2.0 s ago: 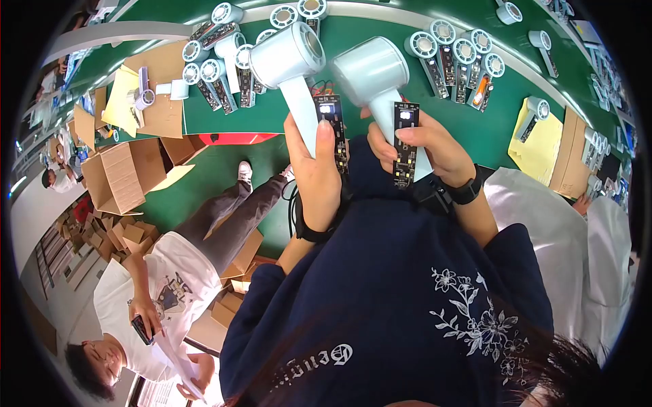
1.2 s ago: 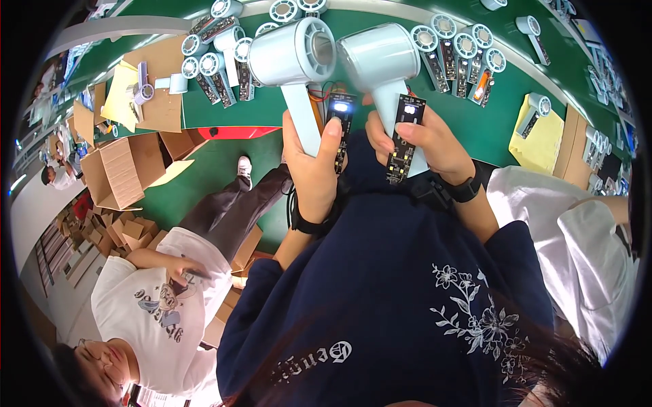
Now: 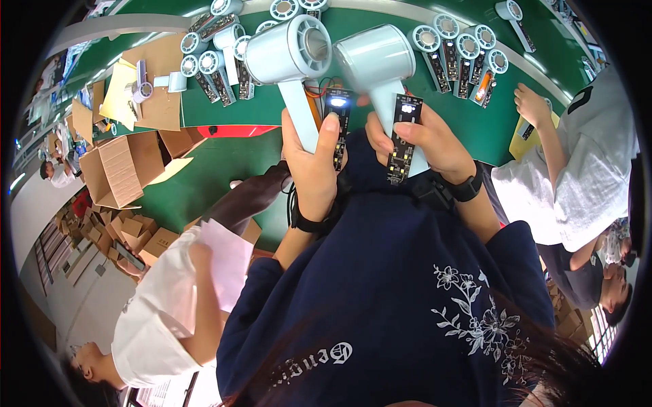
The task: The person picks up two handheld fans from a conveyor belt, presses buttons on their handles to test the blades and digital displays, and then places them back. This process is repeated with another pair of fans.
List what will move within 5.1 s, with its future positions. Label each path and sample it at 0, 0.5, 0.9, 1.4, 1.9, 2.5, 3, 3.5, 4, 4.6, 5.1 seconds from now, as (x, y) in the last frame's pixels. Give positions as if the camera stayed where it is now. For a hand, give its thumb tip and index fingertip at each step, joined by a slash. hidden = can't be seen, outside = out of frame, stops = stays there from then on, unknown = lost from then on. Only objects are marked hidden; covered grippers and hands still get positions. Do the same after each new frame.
light blue handheld fan with loose circuit board: (297, 79) (359, 27) (404, 36) stops
light blue handheld fan with loose circuit board: (387, 90) (469, 80) (512, 95) (498, 80) hidden hidden hidden hidden hidden hidden hidden
light blue handheld fan: hidden outside outside outside outside (353, 22) outside stops
light blue handheld fan: (513, 20) (513, 20) (513, 20) (513, 20) outside (377, 13) (369, 26) (376, 21) (388, 31) (346, 22) (365, 37)
light blue handheld fan: hidden hidden outside outside outside outside outside outside outside outside (323, 93)
light blue handheld fan: hidden outside outside outside outside outside outside outside outside outside (320, 76)
left hand: (331, 114)/(317, 102) (361, 45)/(360, 52) (401, 58)/(397, 56) outside outside (366, 39)/(354, 41) outside outside outside outside (325, 108)/(318, 87)
right hand: (396, 121)/(358, 101) (457, 104)/(467, 88) (492, 101)/(504, 99) (504, 28)/(516, 25) outside/(474, 1) (366, 23)/(374, 20) (356, 36)/(364, 29) (364, 30)/(373, 19) (361, 41)/(365, 38) (339, 37)/(340, 34) (360, 56)/(366, 50)

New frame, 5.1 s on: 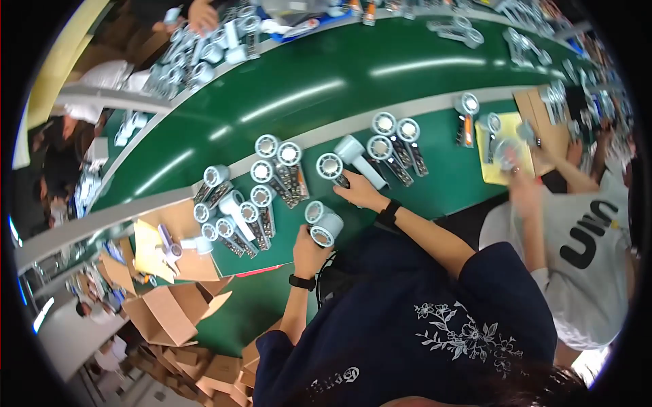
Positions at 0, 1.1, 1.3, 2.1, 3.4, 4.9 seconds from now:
light blue handheld fan: (333, 171) (452, 131) (471, 135) (409, 180) (418, 219) (418, 213)
light blue handheld fan: (323, 233) hidden hidden (341, 201) (371, 238) (379, 228)
left hand: (330, 242)/(317, 227) (420, 158)/(396, 125) (416, 169)/(401, 140) (345, 228)/(338, 218) (371, 255)/(367, 220) (372, 244)/(370, 214)
right hand: (336, 189)/(339, 180) (439, 143)/(439, 138) (454, 146)/(458, 142) (424, 199)/(393, 184) (423, 255)/(398, 211) (419, 246)/(398, 209)

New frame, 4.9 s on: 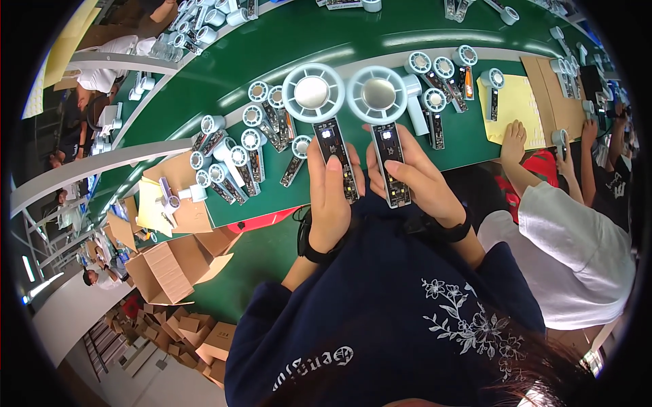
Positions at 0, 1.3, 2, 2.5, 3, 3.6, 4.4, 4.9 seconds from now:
light blue handheld fan: (383, 123) (393, 136) (388, 134) (388, 131) (371, 92) (389, 107) stops
light blue handheld fan: (321, 119) (322, 130) (320, 129) (322, 134) (335, 97) (369, 113) (365, 104) (365, 104)
left hand: (332, 157)/(335, 131) (329, 161)/(330, 133) (326, 156)/(329, 135) (330, 158)/(334, 138) (342, 114)/(351, 111) (369, 124)/(366, 120) (316, 98)/(321, 92) (433, 142)/(440, 136)
right hand: (388, 165)/(369, 128) (395, 162)/(371, 132) (390, 165)/(387, 115) (388, 160)/(378, 115) (377, 110)/(368, 99) (395, 118)/(394, 114) (321, 34)/(317, 36) outside

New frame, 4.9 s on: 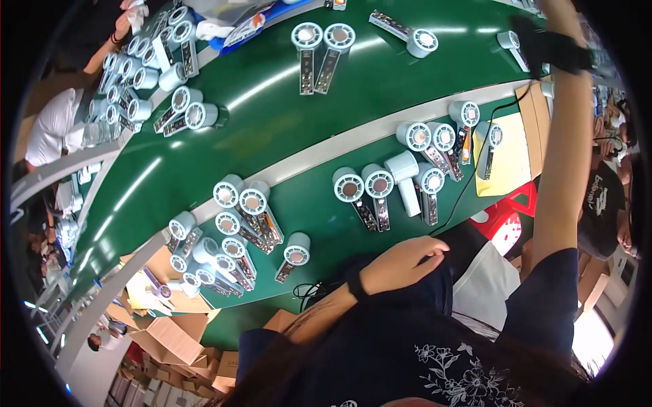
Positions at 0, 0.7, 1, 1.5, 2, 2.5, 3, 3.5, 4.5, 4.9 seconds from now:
light blue handheld fan: (293, 255) (291, 261) (290, 250) (294, 228) (315, 278) (343, 307) (365, 312) (346, 314) (324, 328) (334, 327)
light blue handheld fan: (411, 37) (394, 40) (400, 38) (479, 179) (470, 281) (474, 313) (452, 327) (421, 325) (410, 326) (418, 324)
left hand: (436, 257)/(442, 244) (292, 277)/(280, 269) (296, 262)/(287, 253) (304, 255)/(303, 235) (329, 313)/(349, 283) (350, 340)/(360, 307) (377, 348)/(392, 319) (368, 346)/(373, 317) (349, 357)/(357, 328) (358, 356)/(363, 326)
right hand: outside (358, 40)/(375, 33) (374, 61)/(392, 48) (465, 202)/(463, 161) (470, 291)/(458, 248) (460, 313)/(462, 279) (447, 329)/(449, 291) (428, 326)/(427, 291) (423, 325)/(417, 291) (429, 325)/(424, 289)

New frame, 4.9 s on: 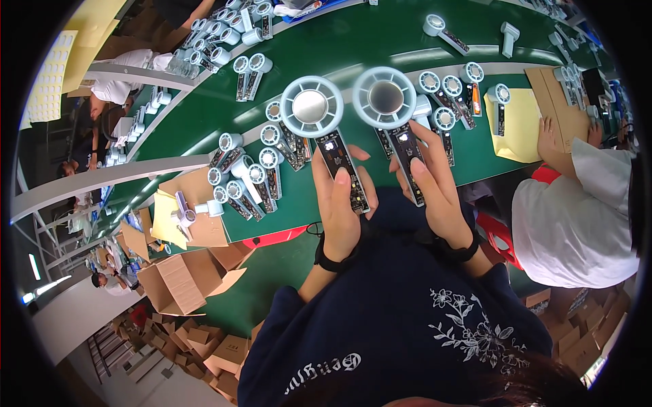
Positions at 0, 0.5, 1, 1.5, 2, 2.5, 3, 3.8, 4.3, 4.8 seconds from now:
light blue handheld fan: (322, 132) (317, 137) (323, 142) (326, 140) (330, 142) (335, 144) (336, 150) (344, 146) (310, 128) (392, 99)
light blue handheld fan: (393, 124) (390, 126) (385, 128) (385, 126) (388, 128) (390, 130) (395, 132) (423, 122) (432, 113) (458, 102)
left hand: (337, 166)/(349, 149) (331, 172)/(346, 154) (336, 175)/(349, 156) (343, 171)/(344, 145) (348, 175)/(347, 148) (351, 176)/(350, 149) (343, 174)/(348, 152) (350, 169)/(345, 147) (310, 149)/(320, 141) (381, 121)/(389, 121)
right hand: (416, 159)/(407, 122) (412, 161)/(403, 125) (409, 163)/(400, 126) (409, 159)/(400, 123) (412, 164)/(401, 126) (413, 164)/(403, 129) (414, 158)/(402, 134) (431, 152)/(431, 118) (442, 143)/(442, 114) (465, 127)/(467, 107)

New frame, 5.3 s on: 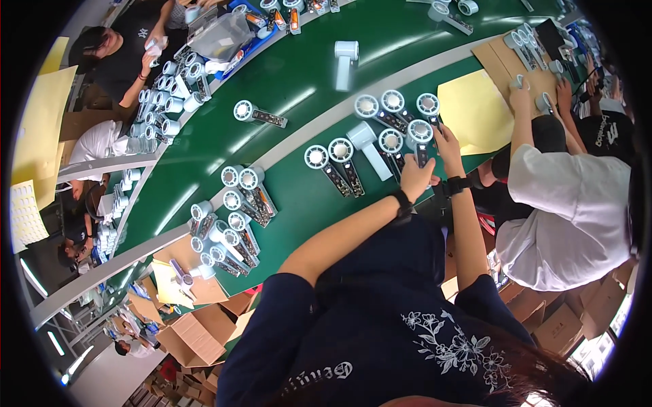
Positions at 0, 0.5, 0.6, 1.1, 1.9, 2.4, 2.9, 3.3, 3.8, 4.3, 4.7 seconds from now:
light blue handheld fan: (420, 140) (414, 153) (412, 166) (413, 163) stops
light blue handheld fan: (256, 113) (256, 113) (256, 113) (214, 139) (155, 254) (225, 269) (260, 262) (238, 287) (232, 302) (245, 287) (250, 285)
light blue handheld fan: (345, 62) (345, 62) (345, 62) (310, 77) (245, 185) (266, 289) (317, 272) (276, 291) (260, 306) (279, 289) (281, 291)
left hand: (434, 161)/(426, 160) (421, 152)/(417, 149) (411, 157)/(414, 150) (262, 126)/(256, 142) (263, 207)/(271, 198) (262, 250)/(266, 229) (282, 252)/(283, 211) (287, 251)/(288, 217) (290, 252)/(290, 224) (292, 256)/(293, 230) (293, 255)/(296, 230)
right hand: (431, 128)/(434, 124) (390, 80)/(406, 64) (361, 70)/(372, 60) (332, 79)/(341, 76) (334, 161)/(332, 139) (344, 211)/(327, 190) (358, 230)/(339, 195) (349, 233)/(333, 196) stops

